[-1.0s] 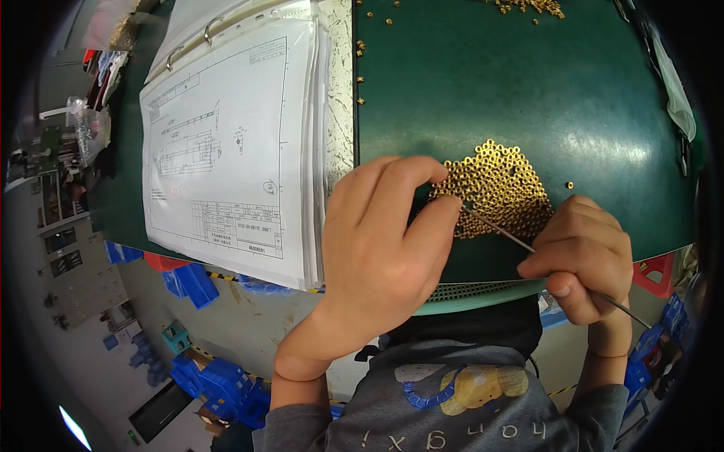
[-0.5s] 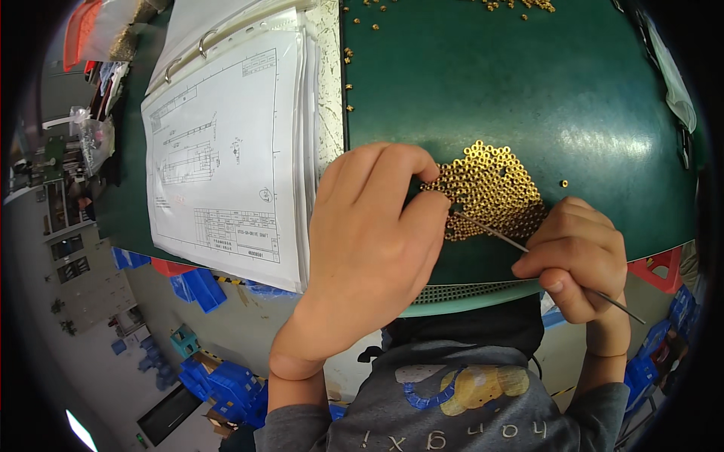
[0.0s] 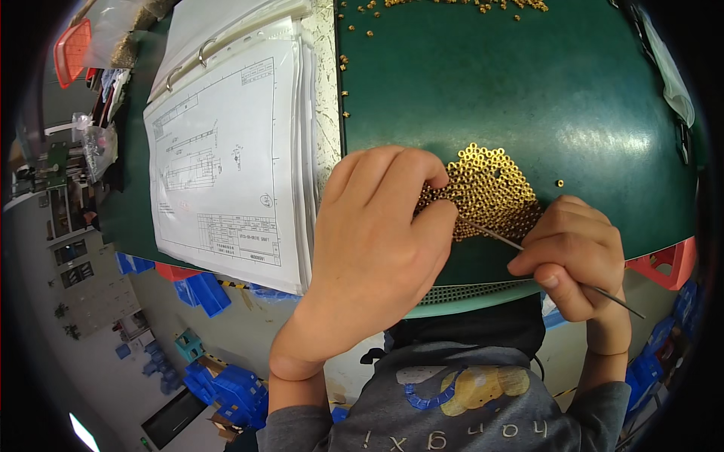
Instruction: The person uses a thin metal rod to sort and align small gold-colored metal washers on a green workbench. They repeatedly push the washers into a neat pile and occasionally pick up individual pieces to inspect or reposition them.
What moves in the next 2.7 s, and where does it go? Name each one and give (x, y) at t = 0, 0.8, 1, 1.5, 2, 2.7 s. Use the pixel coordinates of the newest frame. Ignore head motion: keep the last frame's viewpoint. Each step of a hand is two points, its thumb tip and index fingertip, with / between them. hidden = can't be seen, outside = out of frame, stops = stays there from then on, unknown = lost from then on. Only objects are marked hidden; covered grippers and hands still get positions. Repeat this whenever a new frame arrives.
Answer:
thin metal rod: (552, 263) (577, 262) (586, 241) (624, 193) (578, 179) (574, 209)
left hand: (429, 224)/(442, 214) (418, 213)/(426, 209) (330, 269)/(314, 272) (259, 311)/(262, 317) (424, 296)/(358, 206) (458, 280)/(393, 184)
right hand: (520, 282)/(522, 263) (548, 285)/(542, 261) (569, 266)/(555, 237) (615, 227)/(608, 179) (522, 265)/(567, 163) (562, 295)/(571, 229)

